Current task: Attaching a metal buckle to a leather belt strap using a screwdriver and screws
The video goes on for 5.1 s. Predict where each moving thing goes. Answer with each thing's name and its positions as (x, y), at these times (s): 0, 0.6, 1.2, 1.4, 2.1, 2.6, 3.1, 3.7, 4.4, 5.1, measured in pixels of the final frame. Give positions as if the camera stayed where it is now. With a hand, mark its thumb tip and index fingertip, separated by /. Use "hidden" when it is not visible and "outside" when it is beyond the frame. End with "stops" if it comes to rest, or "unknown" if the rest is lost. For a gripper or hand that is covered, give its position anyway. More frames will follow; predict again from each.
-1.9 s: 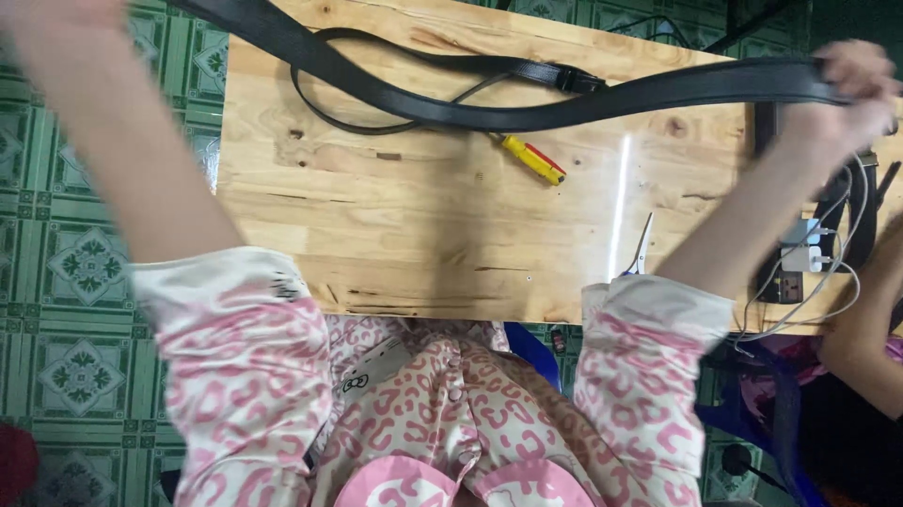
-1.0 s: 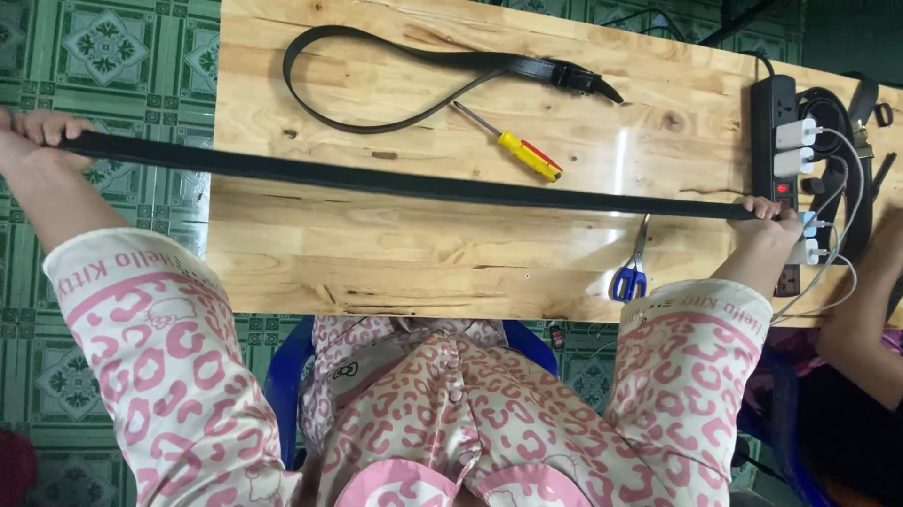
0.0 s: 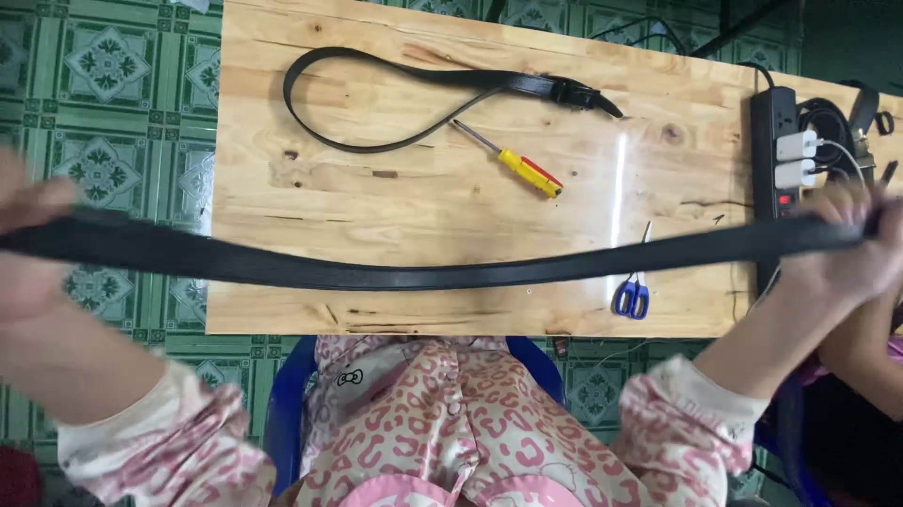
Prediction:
black leather belt with silver pin buckle: (423, 277) (354, 223) (603, 276) (603, 316) (588, 291) (479, 215) (485, 222) (558, 331) (470, 280) (441, 239)
left hand: outside (575, 164)/(575, 121) (514, 300)/(543, 303) (414, 263)/(457, 188) (412, 255)/(452, 286) (277, 183)/(328, 129) (260, 173)/(293, 136) (439, 261)/(461, 274) (428, 295)/(432, 269) (414, 234)/(410, 231)
right hand: (893, 201)/(885, 202) (600, 182)/(570, 142) (892, 273)/outside (896, 307)/outside (836, 267)/(874, 247) (817, 183)/(829, 190) (777, 221)/(786, 222) (853, 271)/(869, 275) (705, 293)/(703, 289) (566, 257)/(568, 281)

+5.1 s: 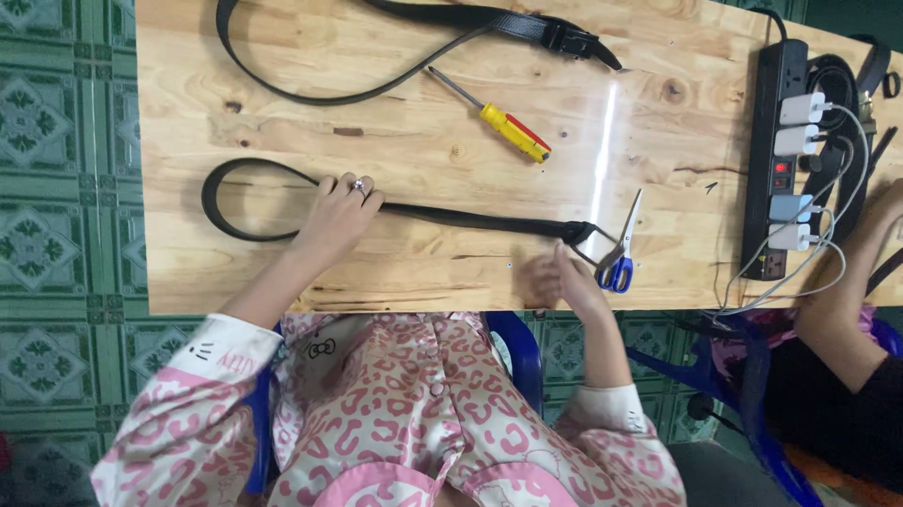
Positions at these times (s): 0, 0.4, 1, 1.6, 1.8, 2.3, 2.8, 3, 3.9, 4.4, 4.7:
black leather belt with silver pin buckle: (409, 211) (396, 234) (395, 238) (414, 305) (436, 195) (423, 48) (437, 275) (445, 307) (416, 207) (423, 282) (415, 315)
left hand: (379, 205)/(374, 201) (326, 254)/(336, 169) (278, 238)/(251, 206) (153, 219)/(110, 274) (208, 117)/(142, 156) (248, 115)/(205, 126) (248, 110)/(223, 160) (297, 143)/(302, 160) (228, 177)/(149, 159) (244, 246)/(221, 262) (342, 235)/(346, 228)
right hand: (546, 233)/(547, 255) (537, 258)/(553, 197) (572, 252)/(576, 240) (646, 247)/(680, 287) (667, 152)/(692, 169) (614, 150)/(632, 160) (626, 162)/(626, 179) (580, 182)/(584, 189) (621, 191)/(650, 218) (604, 283)/(600, 273) (500, 250)/(492, 240)

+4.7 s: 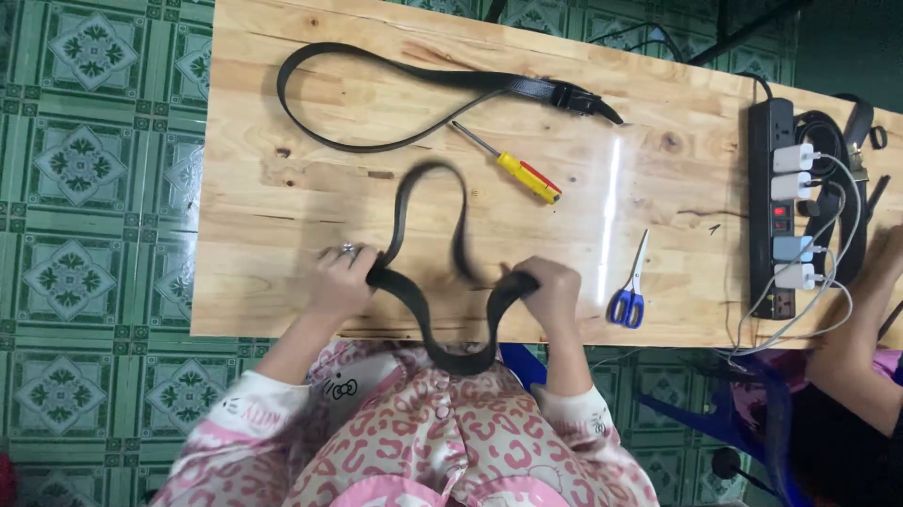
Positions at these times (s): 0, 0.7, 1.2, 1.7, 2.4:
black leather belt with silver pin buckle: (437, 338) (427, 258) (470, 268) (425, 223) (417, 259)
left hand: (373, 261)/(378, 255) (225, 200)/(211, 243) (428, 267)/(419, 271) (291, 187)/(268, 192) (313, 271)/(288, 231)
right hand: (517, 280)/(510, 270) (617, 256)/(620, 272) (498, 268)/(499, 274) (572, 212)/(579, 222) (573, 264)/(579, 239)

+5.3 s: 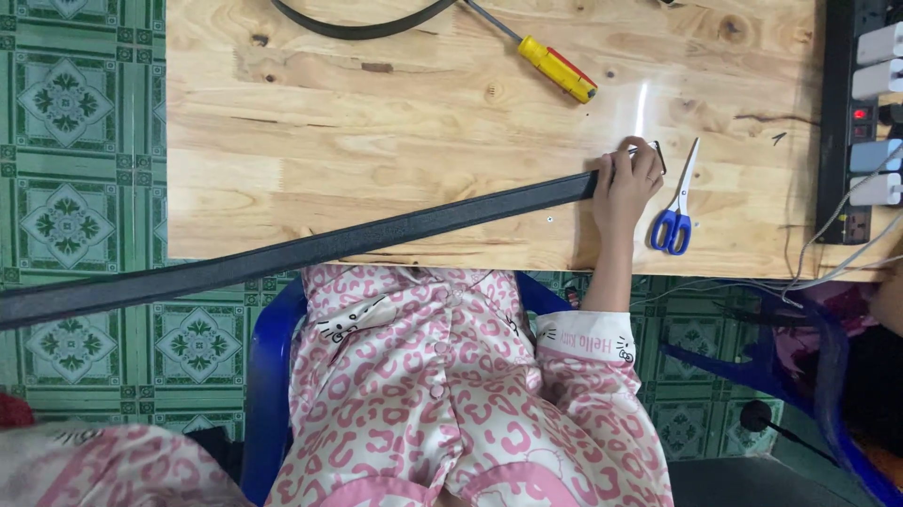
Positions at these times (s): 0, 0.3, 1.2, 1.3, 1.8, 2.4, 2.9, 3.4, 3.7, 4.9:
black leather belt with silver pin buckle: (303, 252) (360, 240) (445, 216) (434, 214) (419, 201) (415, 62) (415, 62) (415, 62) (415, 62) (401, 12)
black leather belt with dark ratchet buckle: (395, 27) (395, 27) (395, 27) (395, 27) (395, 27) (395, 27) outside (379, 55) (197, 190) (164, 228)
right hand: (605, 154)/(611, 164) (669, 171)/(659, 156) (604, 191)/(613, 167) (571, 191)/(578, 165) (519, 147)/(553, 133) outside outside (482, 175)/(491, 154) (475, 219)/(484, 136) outside

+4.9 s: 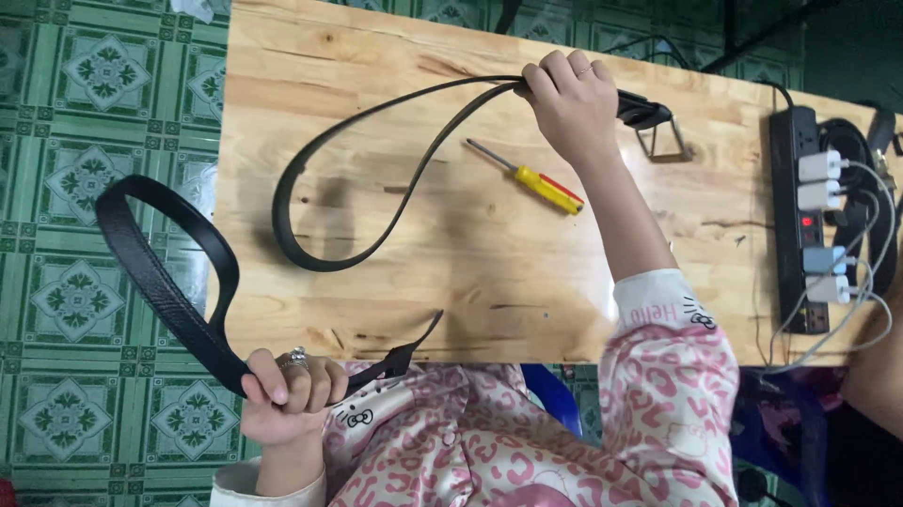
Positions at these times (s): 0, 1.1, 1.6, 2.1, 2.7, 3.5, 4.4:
black leather belt with silver pin buckle: (423, 162) (437, 138) stops
black leather belt with dark ratchet buckle: (212, 345) (283, 243) (377, 214) (359, 236) (366, 245) (385, 203) (390, 179)
left hand: (249, 385)/(280, 399) (306, 241)/(339, 258) (375, 195)/(405, 201) (375, 211)/(395, 215) (454, 291)/(460, 286) (525, 237)/(525, 202) (513, 236)/(500, 217)
right hand: (516, 76)/(538, 81) (505, 127)/(515, 84) (523, 213)/(522, 211) (513, 217)/(519, 212) (511, 241)/(507, 220) (541, 219)/(520, 215) (537, 221)/(513, 212)

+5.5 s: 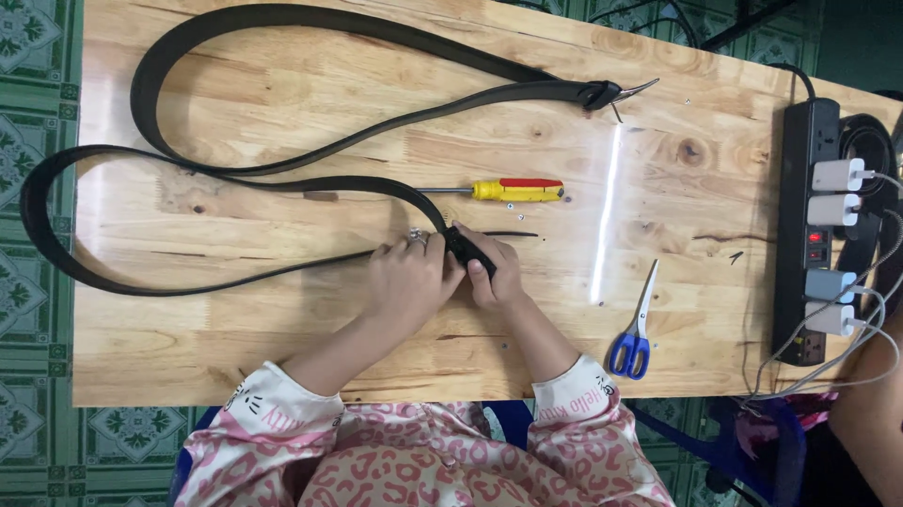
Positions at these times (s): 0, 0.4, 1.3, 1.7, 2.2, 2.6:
left hand: (449, 258)/(436, 248) (450, 263)/(430, 259) (449, 268)/(426, 267) (447, 268)/(432, 258) stops

